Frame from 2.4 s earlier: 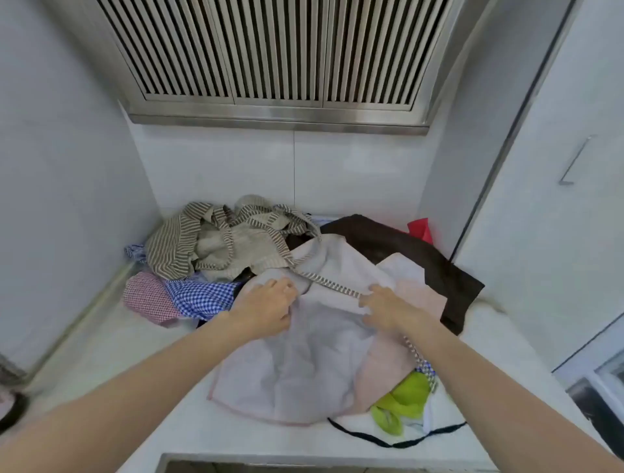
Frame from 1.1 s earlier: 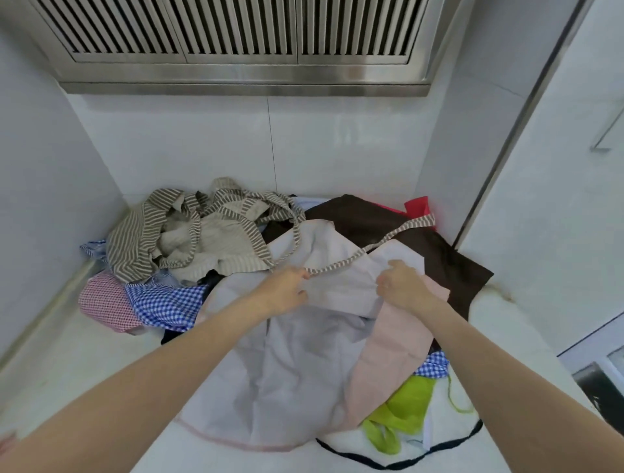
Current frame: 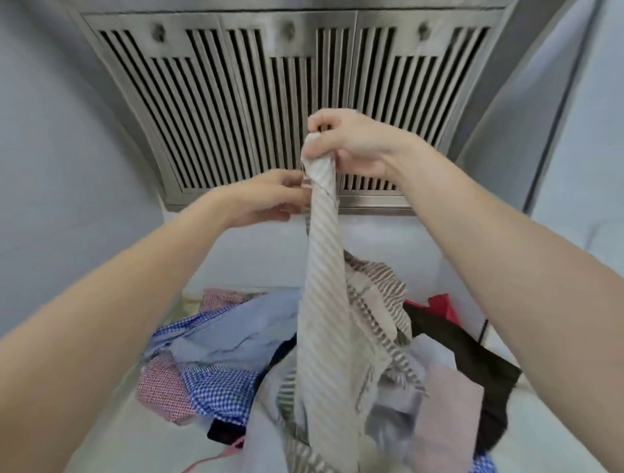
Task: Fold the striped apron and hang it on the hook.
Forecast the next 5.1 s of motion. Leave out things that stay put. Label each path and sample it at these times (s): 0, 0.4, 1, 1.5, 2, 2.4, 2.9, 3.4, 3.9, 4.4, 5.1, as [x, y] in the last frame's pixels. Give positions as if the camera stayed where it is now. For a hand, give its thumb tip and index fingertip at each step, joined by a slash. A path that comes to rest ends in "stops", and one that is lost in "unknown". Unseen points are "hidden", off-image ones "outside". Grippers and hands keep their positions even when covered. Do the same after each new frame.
brown and white striped apron: [333, 336] [347, 319] [334, 261] [326, 311] [330, 298] [290, 307] [367, 308] [298, 316] [354, 262] [307, 368] [325, 402]
left hand: [320, 204]/[328, 198] [368, 189]/[335, 189] [290, 187]/[276, 185] [288, 247]/[281, 233] [322, 209]/[334, 200] [304, 170]/[291, 180] [272, 226]/[268, 221] [221, 111]/[229, 119] [265, 181]/[269, 178] [228, 305]/[224, 284] outside/[284, 432]
right hand: [304, 160]/[309, 137] [420, 84]/[405, 83] [455, 24]/[432, 25] [343, 157]/[378, 161] [371, 104]/[355, 112] [315, 158]/[313, 144] [390, 48]/[392, 75] [393, 276]/[396, 260] [526, 44]/[509, 23] [314, 266]/[313, 239] [368, 402]/[359, 363]

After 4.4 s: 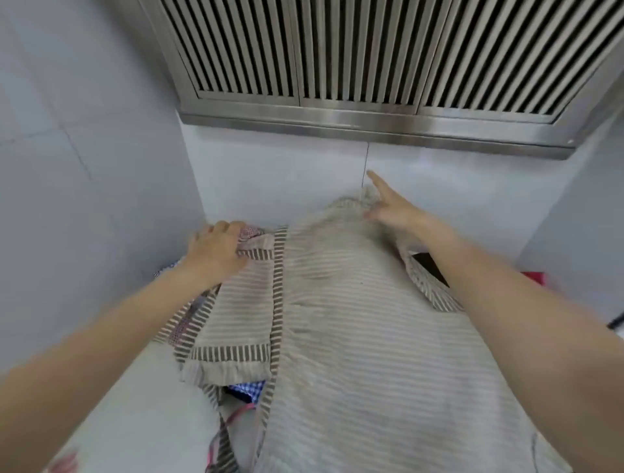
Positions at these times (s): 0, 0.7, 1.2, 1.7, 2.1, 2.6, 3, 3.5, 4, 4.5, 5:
brown and white striped apron: [336, 336] [353, 389] [350, 385] [339, 379] [334, 349] [337, 351] [344, 362] [336, 359] [326, 379] [328, 364] [325, 360]
left hand: [245, 256]/[243, 228] [233, 442]/[301, 414] [284, 404]/[271, 416] [271, 428]/[274, 428] [264, 349]/[261, 359] [296, 431]/[326, 402] [269, 346]/[276, 358] [269, 351]/[266, 362] [262, 317]/[258, 317] [236, 360]/[244, 362] [229, 343]/[220, 341]
right hand: [362, 217]/[366, 179] [410, 402]/[405, 351] outside/[379, 442] outside [446, 372]/[452, 372] [427, 353]/[442, 367] [433, 354]/[461, 381] [399, 338]/[406, 340] [290, 309]/[287, 322] [341, 366]/[339, 324] [327, 383]/[339, 342]

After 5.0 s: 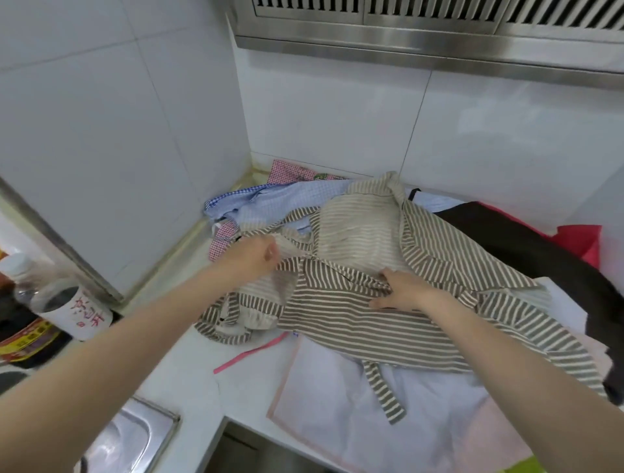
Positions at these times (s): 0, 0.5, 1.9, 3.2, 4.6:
brown and white striped apron: [366, 283] [384, 291] [382, 284] [402, 260] [388, 295]
left hand: [281, 257]/[273, 256] [307, 265]/[306, 268] [351, 275]/[356, 256] [355, 158]/[346, 152] [348, 231]/[331, 227]
right hand: [365, 303]/[378, 273] [450, 305]/[454, 300] [388, 241]/[403, 242] [545, 159]/[531, 160] [403, 230]/[395, 231]

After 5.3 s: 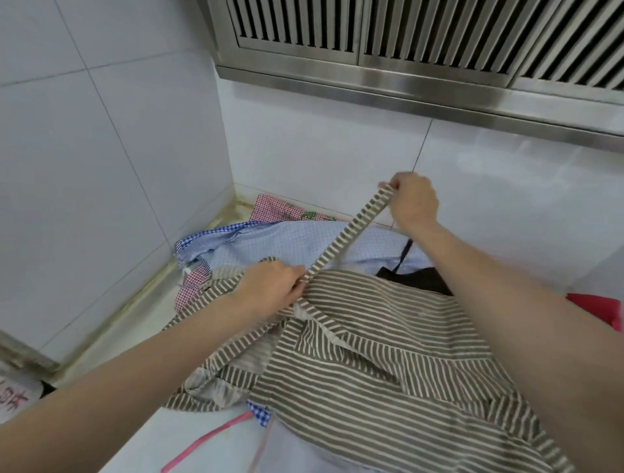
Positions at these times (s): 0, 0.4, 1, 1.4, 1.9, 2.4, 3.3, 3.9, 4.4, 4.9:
brown and white striped apron: [361, 361] [386, 375] [380, 373] [372, 367] [384, 358] [375, 365] [382, 361] [394, 368] [398, 367] [410, 368]
left hand: [307, 275]/[298, 276] [298, 278]/[295, 266] [293, 287]/[284, 290] [310, 280]/[311, 277] [314, 271]/[319, 266] [347, 325]/[352, 298] [366, 346]/[379, 325] [367, 351]/[372, 344] [393, 296]/[407, 271] [390, 273]/[392, 266]
right hand: [390, 184]/[389, 189] [508, 188]/[507, 189] [455, 314]/[461, 313] [441, 298]/[438, 309] [491, 288]/[481, 294] [370, 352]/[371, 345] [516, 356]/[524, 363] [586, 362]/[587, 367] [536, 323]/[518, 300] [558, 308]/[552, 310]

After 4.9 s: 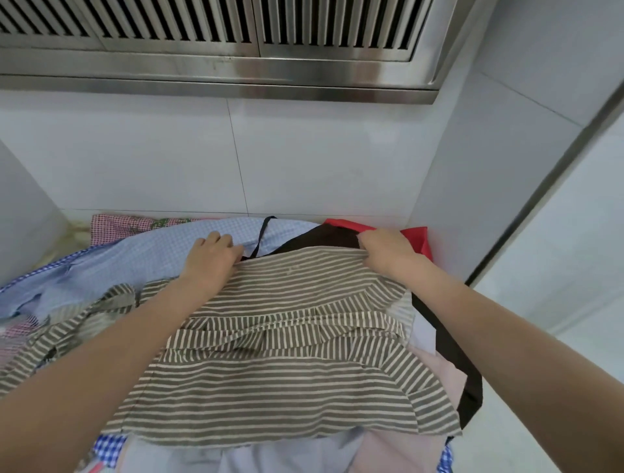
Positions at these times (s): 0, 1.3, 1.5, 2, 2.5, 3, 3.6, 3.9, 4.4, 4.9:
brown and white striped apron: [263, 346] [241, 394] [250, 386] [260, 395] [280, 352] [255, 359] stops
left hand: [232, 261]/[234, 254] [285, 338]/[278, 351] [280, 330]/[263, 340] [288, 380]/[287, 348] [288, 319]/[284, 303] [214, 302]/[200, 311] [218, 289]/[213, 308] [261, 358]/[266, 334] [252, 404]/[254, 382] [246, 435]/[249, 416]
right hand: [373, 248]/[367, 252] [394, 324]/[405, 330] [415, 314]/[412, 318] [371, 353]/[364, 320] [426, 327]/[422, 305] [336, 301]/[340, 308] [359, 296]/[355, 295] [313, 327]/[307, 303] [352, 380]/[345, 353] [393, 384]/[378, 365]

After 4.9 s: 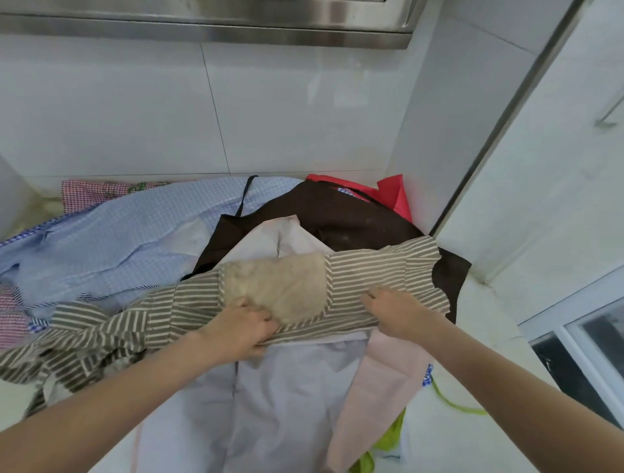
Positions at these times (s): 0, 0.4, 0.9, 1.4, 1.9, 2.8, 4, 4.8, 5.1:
brown and white striped apron: [253, 297] [246, 301] [252, 305] [268, 307] [245, 301] [202, 303] [183, 291] [211, 294] [203, 295]
left hand: [253, 363]/[254, 349] [310, 319]/[320, 267] [300, 345]/[322, 282] [205, 289]/[204, 271] [63, 320]/[53, 325] [32, 467]/[45, 447] outside [60, 387]/[59, 358] [18, 349]/[2, 338]
right hand: [379, 311]/[365, 299] [362, 292]/[352, 276] [405, 330]/[415, 269] [223, 288]/[218, 271] [98, 364]/[108, 344] [47, 340]/[53, 332] [75, 321]/[52, 289] [148, 355]/[123, 311] [160, 324]/[128, 308]

